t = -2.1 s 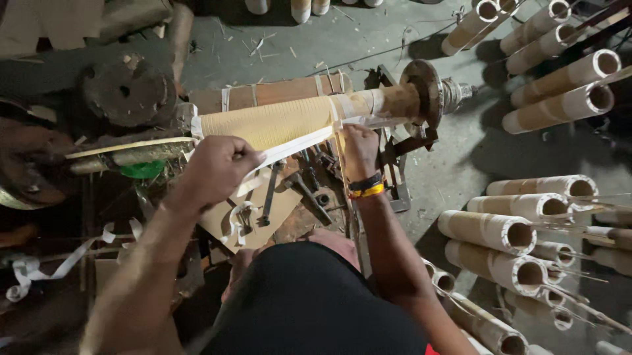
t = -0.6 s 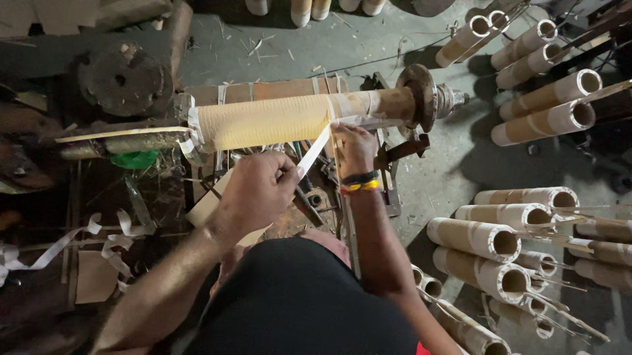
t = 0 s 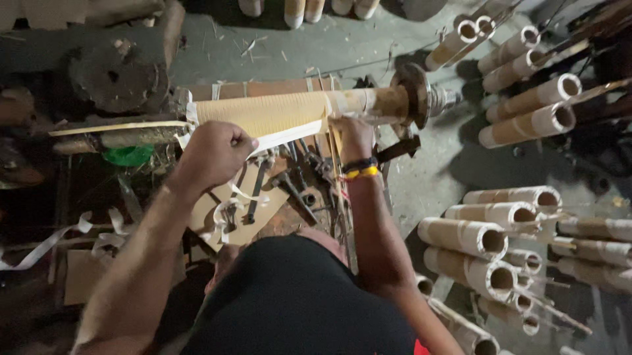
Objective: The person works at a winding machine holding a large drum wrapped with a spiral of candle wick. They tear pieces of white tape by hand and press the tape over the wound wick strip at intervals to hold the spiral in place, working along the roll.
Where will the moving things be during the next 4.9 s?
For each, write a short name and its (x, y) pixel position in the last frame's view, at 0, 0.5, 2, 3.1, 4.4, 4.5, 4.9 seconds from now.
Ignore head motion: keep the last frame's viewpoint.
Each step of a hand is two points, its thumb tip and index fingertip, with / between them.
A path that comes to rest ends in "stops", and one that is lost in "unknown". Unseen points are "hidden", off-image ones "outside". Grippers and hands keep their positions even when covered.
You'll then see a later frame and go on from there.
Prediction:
white cloth tape strip: (286, 136) (289, 138) (295, 150) (357, 153) (369, 170) (368, 173) (332, 179)
long flat tan wick strip: (338, 187) (330, 178) (333, 189) (335, 179) (341, 199) stops
left hand: (254, 144)/(249, 149) (259, 149)/(255, 153) (265, 169)/(261, 175) (400, 191)/(395, 185) (329, 127)/(328, 131) (330, 128)/(325, 129) (331, 127)/(335, 129)
right hand: (334, 118)/(338, 119) (330, 121)/(334, 123) (333, 115)/(332, 119) (332, 142)/(328, 129) (340, 139)/(336, 144) (342, 143)/(331, 149) (339, 163)/(317, 165)

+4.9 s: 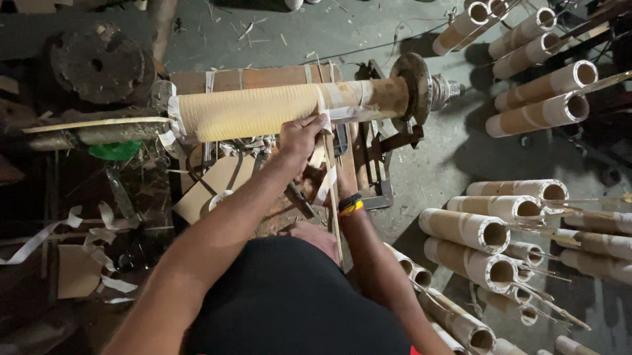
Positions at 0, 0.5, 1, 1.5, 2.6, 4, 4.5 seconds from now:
white cloth tape strip: (326, 173) (353, 170) (324, 129) (311, 149) (342, 168) (318, 180) (308, 183)
long flat tan wick strip: (334, 197) (334, 199) (334, 193) (332, 197) (332, 186) (332, 205) (330, 209)
left hand: (324, 117)/(329, 119) (327, 119)/(325, 116) (326, 120)/(322, 116) (309, 149)/(303, 155) (376, 222)/(367, 228) (327, 156)/(324, 158) (315, 166)/(310, 177)
right hand: (334, 155)/(311, 157) (412, 194)/(409, 199) (329, 134)/(329, 129) (329, 137)/(327, 132) (323, 161)/(324, 147) (317, 200)/(302, 210) (415, 227)/(408, 228)

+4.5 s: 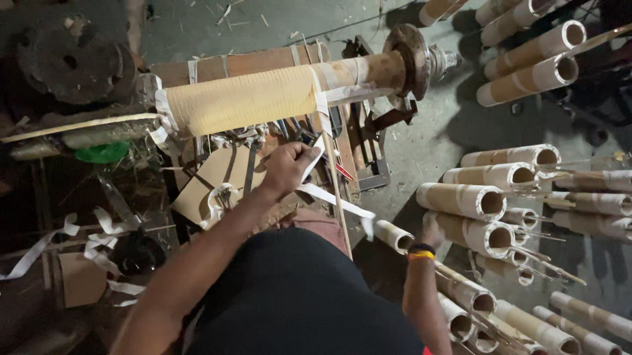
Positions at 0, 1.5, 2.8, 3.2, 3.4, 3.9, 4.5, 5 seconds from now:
white cloth tape strip: (312, 168) (339, 165) (326, 177) (312, 183) (315, 181) (338, 180) (339, 182) (375, 214)
long flat tan wick strip: (337, 192) (339, 188) (338, 216) (336, 240) (343, 224) (344, 227) (339, 201) (340, 232)
left hand: (317, 149)/(313, 161) (356, 215)/(346, 221) (322, 174)/(321, 185) (306, 194)/(302, 202) (311, 191)/(302, 198) (338, 206)/(332, 205) (360, 237)/(352, 228) (332, 157)/(326, 153)
right hand: (419, 202)/(412, 204) (335, 154)/(331, 143) (339, 230)/(334, 228) (370, 213)/(362, 206) (343, 194)/(336, 189) (341, 201)/(341, 184) (360, 183)/(348, 177) (422, 291)/(413, 267)

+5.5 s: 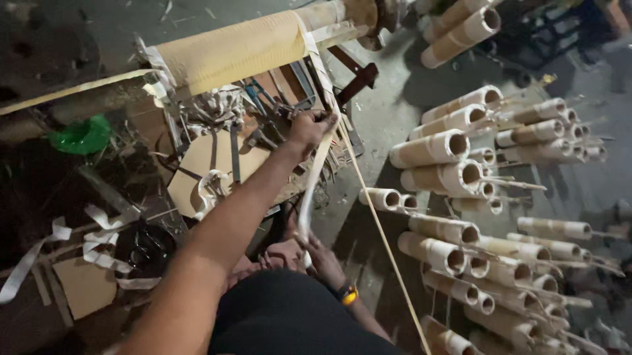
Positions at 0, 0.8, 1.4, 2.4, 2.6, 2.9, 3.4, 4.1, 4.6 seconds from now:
white cloth tape strip: (320, 160) (336, 88) (338, 112) (328, 124) (333, 117) (336, 108) (349, 141) (366, 145) (343, 154)
long flat tan wick strip: (368, 197) (369, 174) (362, 167) (357, 171) (356, 171) (355, 163) (357, 176) (360, 168) (359, 183)
left hand: (338, 116)/(336, 118) (341, 120)/(337, 123) (351, 124)/(357, 123) (336, 130)/(336, 129) (336, 131)/(335, 129) (338, 138)/(334, 136) (371, 168)/(363, 178) (352, 128)/(343, 129) (346, 148)/(342, 149)
right hand: (305, 252)/(298, 232) (338, 88)/(334, 98) (342, 116)/(340, 117) (328, 182)/(327, 179) (358, 147)/(352, 149) (344, 117)/(338, 118) (348, 135)/(343, 128) (354, 148)/(348, 144) (340, 174)/(339, 187)

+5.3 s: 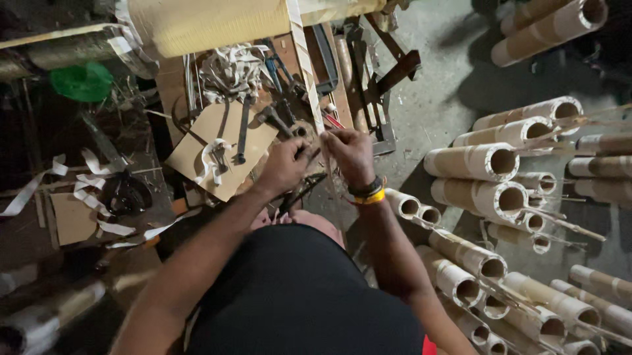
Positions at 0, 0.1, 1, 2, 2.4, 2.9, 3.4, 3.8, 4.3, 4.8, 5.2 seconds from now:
white cloth tape strip: (317, 116) (317, 114) (323, 145) (319, 148) (318, 133) (317, 123) (318, 130) (321, 131) (329, 136) (319, 126) (313, 109)
long flat tan wick strip: (330, 177) (332, 178) (328, 168) (332, 199) (330, 188) (334, 206) (329, 189) (334, 211) (329, 205) (326, 188) (325, 180)
small metal hammer: (278, 123) (278, 123) (278, 123) (278, 123) (278, 123) (278, 123) (278, 123) (278, 123) (278, 127) (267, 122) (217, 54)
left hand: (314, 151)/(313, 152) (313, 152)/(312, 151) (369, 190)/(364, 180) (322, 158)/(320, 160) (322, 158)/(320, 157) (319, 156)/(315, 155) (263, 112)/(256, 117) (239, 117)/(233, 127) (284, 117)/(278, 129) (271, 112)/(273, 119) (223, 55)/(226, 69)
right hand: (325, 133)/(321, 137) (326, 134)/(324, 137) (332, 168)/(326, 162) (305, 193)/(299, 199) (341, 154)/(334, 160) (327, 148)/(321, 156) (325, 144)/(322, 154) (326, 150)/(324, 156) (333, 159)/(328, 166) (326, 155)/(322, 163) (320, 142)/(319, 150)

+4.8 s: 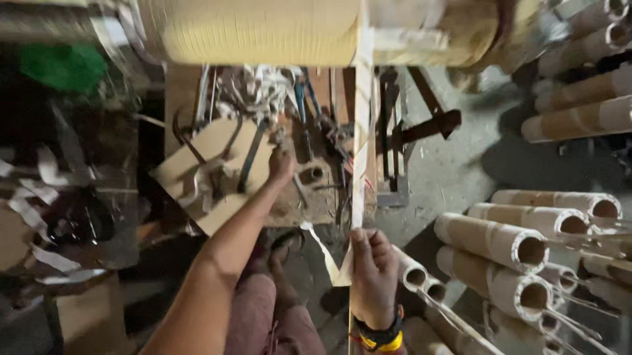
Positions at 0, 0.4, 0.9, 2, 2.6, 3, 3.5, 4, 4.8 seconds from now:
white cloth tape strip: (358, 192) (357, 170) (355, 163) (355, 123) (346, 124) (344, 108) (340, 104) (339, 81) (339, 91)
long flat tan wick strip: (353, 281) (352, 268) (351, 272) (352, 250) (359, 243) (360, 236) (360, 225) (363, 219) (360, 228)
small metal hammer: (286, 160) (247, 78) outside outside outside outside outside outside outside
drum wound with pale yellow wick: (262, 32) (262, 32) (253, 16) (277, 27) (272, 17) (253, 16) stops
left hand: (292, 144)/(292, 152) (257, 76)/(255, 93) outside outside outside outside/(358, 2) outside outside outside
right hand: (361, 234)/(353, 243) (358, 215)/(353, 224) (356, 203)/(352, 211) (359, 139)/(356, 149) (367, 77)/(360, 95) (367, 50)/(361, 75) (369, 34)/(361, 58) (372, 25)/(363, 54) (368, 34)/(359, 52)

